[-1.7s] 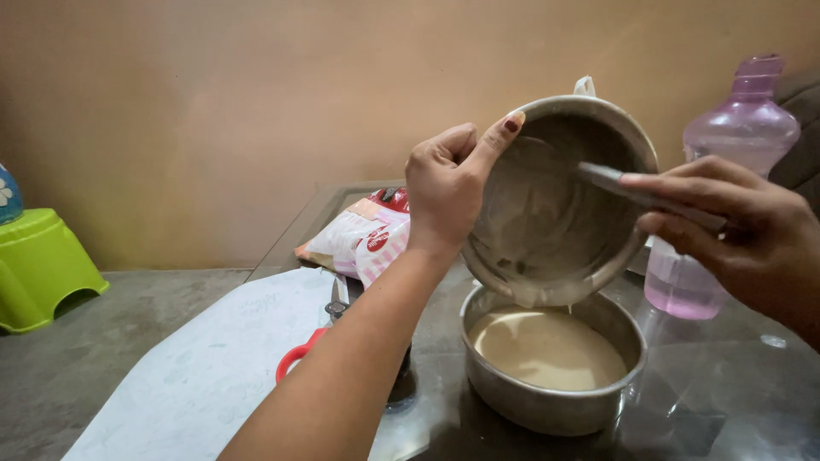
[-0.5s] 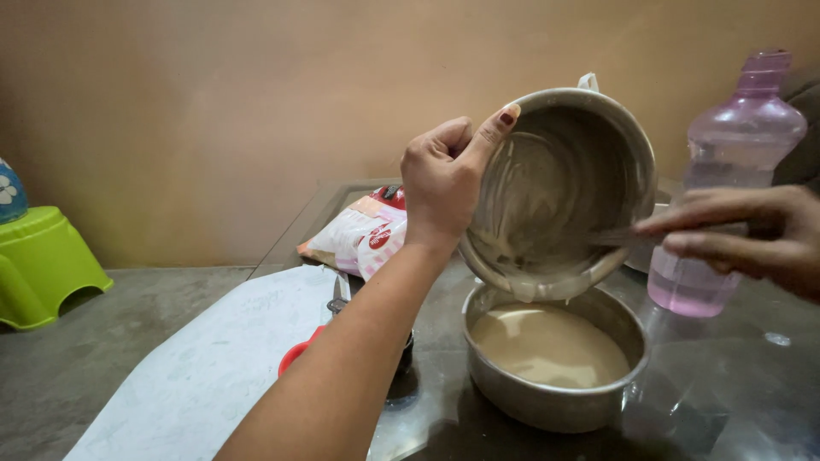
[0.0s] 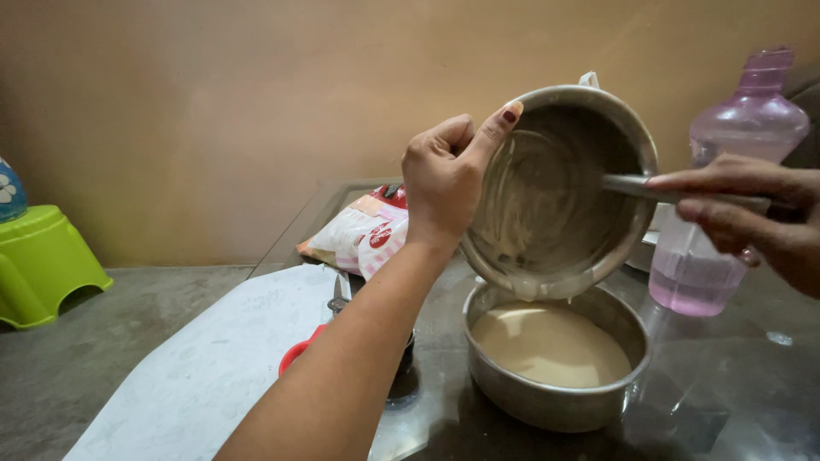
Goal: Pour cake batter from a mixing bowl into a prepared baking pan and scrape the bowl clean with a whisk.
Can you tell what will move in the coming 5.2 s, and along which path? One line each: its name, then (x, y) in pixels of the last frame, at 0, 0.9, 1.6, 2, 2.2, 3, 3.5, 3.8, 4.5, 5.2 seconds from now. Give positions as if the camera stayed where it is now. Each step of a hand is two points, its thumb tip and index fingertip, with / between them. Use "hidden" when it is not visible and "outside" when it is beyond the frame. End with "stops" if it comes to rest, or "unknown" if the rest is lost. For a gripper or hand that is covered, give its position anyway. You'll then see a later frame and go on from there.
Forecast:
steel mixing bowl: (560, 193) (573, 201) (573, 201) (565, 196) (563, 197) (558, 195) (554, 194) (562, 190) (560, 192) (552, 178)
metal whisk: (625, 184) (570, 246) (597, 276) (551, 263) (573, 277) (594, 266) (557, 281) (635, 182) (625, 204) (543, 274)
left hand: (505, 110)/(456, 172) (533, 118)/(484, 180) (542, 120)/(491, 178) (531, 115)/(481, 177) (528, 114)/(478, 176) (521, 112)/(468, 175) (520, 110)/(469, 173) (522, 105)/(468, 169) (525, 106)/(465, 168) (517, 95)/(467, 160)
right hand: (699, 207)/(670, 192) (608, 305)/(575, 274) (600, 295)/(594, 276) (586, 315)/(559, 279) (603, 331)/(582, 301) (627, 281)/(596, 262) (600, 331)/(569, 311) (689, 216)/(653, 200) (698, 210)/(665, 205) (575, 330)/(544, 295)

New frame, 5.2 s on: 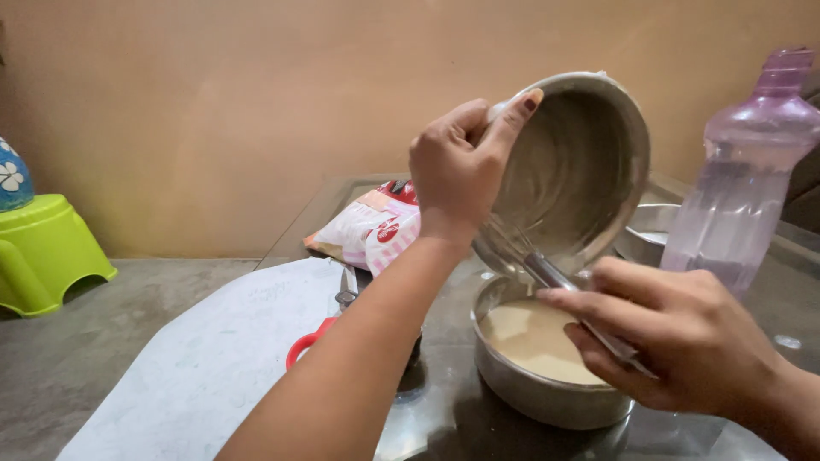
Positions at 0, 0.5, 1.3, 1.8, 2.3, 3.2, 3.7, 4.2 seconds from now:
steel mixing bowl: (560, 178) (568, 182) (592, 177) (589, 181) (599, 163) (599, 175) (600, 172) (590, 168)
metal whisk: (548, 274) (642, 196) (603, 222) (603, 240) (622, 206) (643, 204) (621, 202) (626, 205)
left hand: (528, 95)/(476, 159) (551, 104)/(496, 159) (590, 104)/(532, 151) (581, 109)/(524, 152) (590, 87)/(523, 145) (602, 113)/(537, 150) (604, 112)/(537, 150) (592, 107)/(533, 143)
right hand: (579, 330)/(550, 295) (714, 193)/(681, 192) (676, 222)/(639, 216) (666, 254)/(629, 232) (704, 191)/(662, 199) (730, 187)/(683, 192) (709, 197)/(659, 190) (708, 199)/(666, 198)

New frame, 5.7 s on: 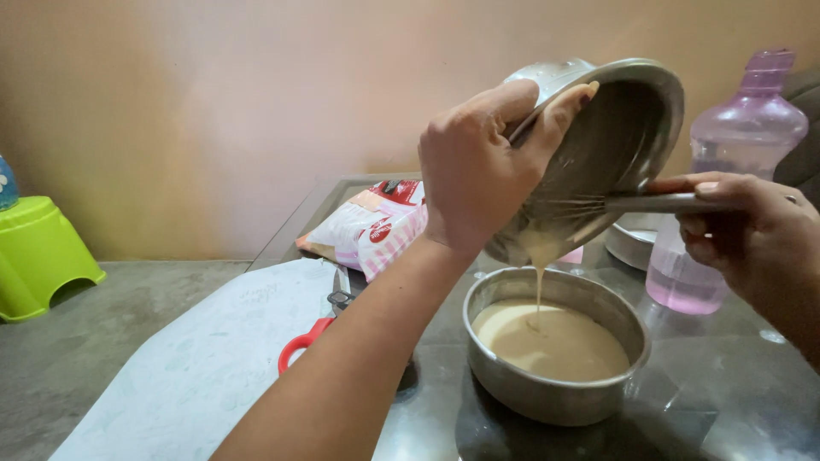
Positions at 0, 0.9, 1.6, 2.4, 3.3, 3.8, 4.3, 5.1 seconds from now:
steel mixing bowl: (584, 161) (594, 160) (596, 160) (598, 143) (575, 145) (560, 153) (542, 163) (527, 183)
metal whisk: (625, 204) (640, 195) (655, 198) (623, 223) (637, 227) (640, 227) (648, 237) (641, 272)
left hand: (583, 89)/(520, 136) (584, 89)/(544, 121) (584, 87)/(523, 138) (573, 68)/(525, 115) (529, 70)/(468, 138) (499, 78)/(453, 147) (478, 91)/(449, 155) (459, 120)/(448, 173)
right hand: (709, 188)/(659, 195) (731, 184)/(677, 184) (721, 199)/(682, 191) (709, 206)/(653, 212) (727, 205)/(671, 214) (728, 204)/(676, 215) (730, 202)/(685, 225) (706, 208)/(664, 248)

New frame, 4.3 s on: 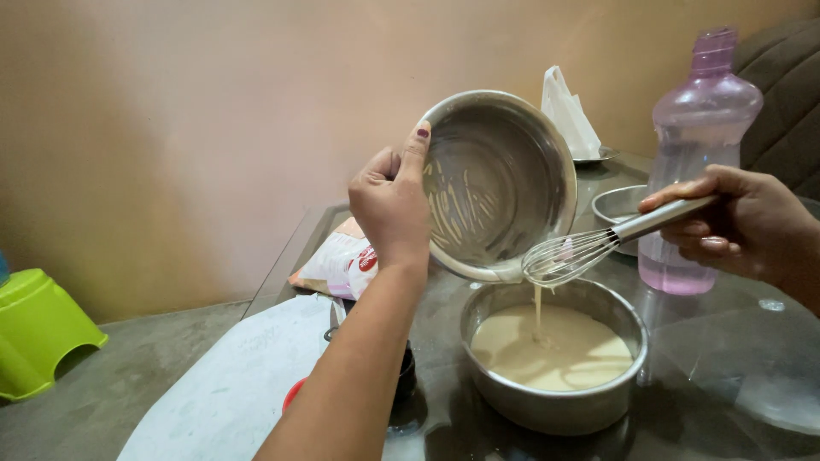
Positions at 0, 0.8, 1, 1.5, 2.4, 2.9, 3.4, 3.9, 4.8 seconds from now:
steel mixing bowl: (492, 186) (485, 203) (480, 204) (478, 205) (472, 204) (466, 208) (461, 213) (461, 221) (485, 247)
metal whisk: (619, 233) (618, 267) (619, 267) (610, 243) (609, 242) (624, 258) (612, 243) (623, 198) (523, 225)
left hand: (418, 126)/(400, 192) (410, 151)/(407, 205) (403, 155)/(399, 208) (402, 158)/(399, 210) (406, 156)/(404, 212) (401, 160)/(398, 216) (397, 168)/(395, 220) (399, 181)/(412, 217) (433, 212)/(441, 241)
right hand: (691, 189)/(653, 216) (670, 197)/(637, 241) (667, 195)/(637, 239) (681, 189)/(641, 220) (681, 190)/(641, 220) (682, 195)/(651, 233) (649, 186)/(632, 214) (686, 138)/(654, 176) (535, 209)/(529, 218)

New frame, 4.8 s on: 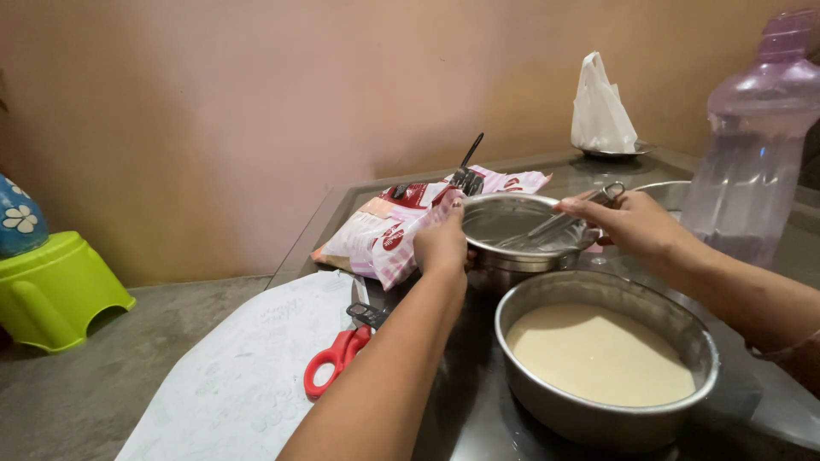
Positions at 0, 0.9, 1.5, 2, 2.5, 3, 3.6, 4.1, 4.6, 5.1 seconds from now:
metal whisk: (560, 219) (535, 247) stops
round baking pan with batter: (605, 360) (605, 360) (605, 360) (609, 361) (623, 354) (612, 368) (612, 371) (602, 376) (599, 373) (589, 374)
left hand: (460, 201)/(466, 232) (486, 213)/(440, 208) (508, 321)/(478, 325) (483, 301)/(475, 313) (495, 297)/(492, 303) (493, 318)/(481, 319) (500, 318)/(486, 323) (492, 324)/(482, 328) (487, 314)/(487, 327) (489, 313)/(482, 315)
right hand: (570, 204)/(561, 213) (597, 199)/(599, 167) (609, 294)/(618, 298) (622, 285)/(615, 293) (630, 279)/(629, 286) (623, 295)/(622, 303) (610, 288)/(611, 289) (623, 293)/(611, 295) (597, 294)/(601, 286) (597, 297)/(610, 300)

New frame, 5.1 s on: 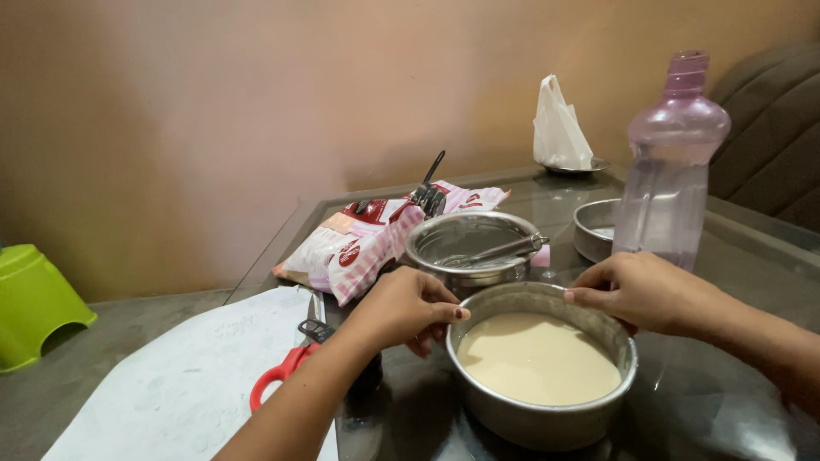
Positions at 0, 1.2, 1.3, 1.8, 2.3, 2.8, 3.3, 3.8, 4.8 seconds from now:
round baking pan with batter: (541, 364) (556, 359) (556, 359) (562, 356) (569, 355) (574, 355) (610, 331) (651, 314) (686, 296)
pink plastic water bottle: (666, 182) (666, 182) (666, 182) (666, 182) (666, 182) (670, 185) (683, 179) (736, 168) (772, 158)
left hand: (463, 315)/(457, 317) (474, 299)/(471, 262) (477, 300)/(474, 262) (509, 309)/(486, 274) (518, 310)/(499, 279) (518, 303)/(507, 283) (568, 292)/(550, 278) (604, 271)/(586, 263) (647, 254)/(628, 253)
right hand: (565, 299)/(578, 302) (520, 384)/(478, 311) (525, 382)/(482, 313) (632, 213)/(639, 149) (626, 214)/(744, 113) (633, 216)/(692, 173) (640, 210)/(699, 156) (687, 204)/(755, 148) (722, 190)/(800, 140)

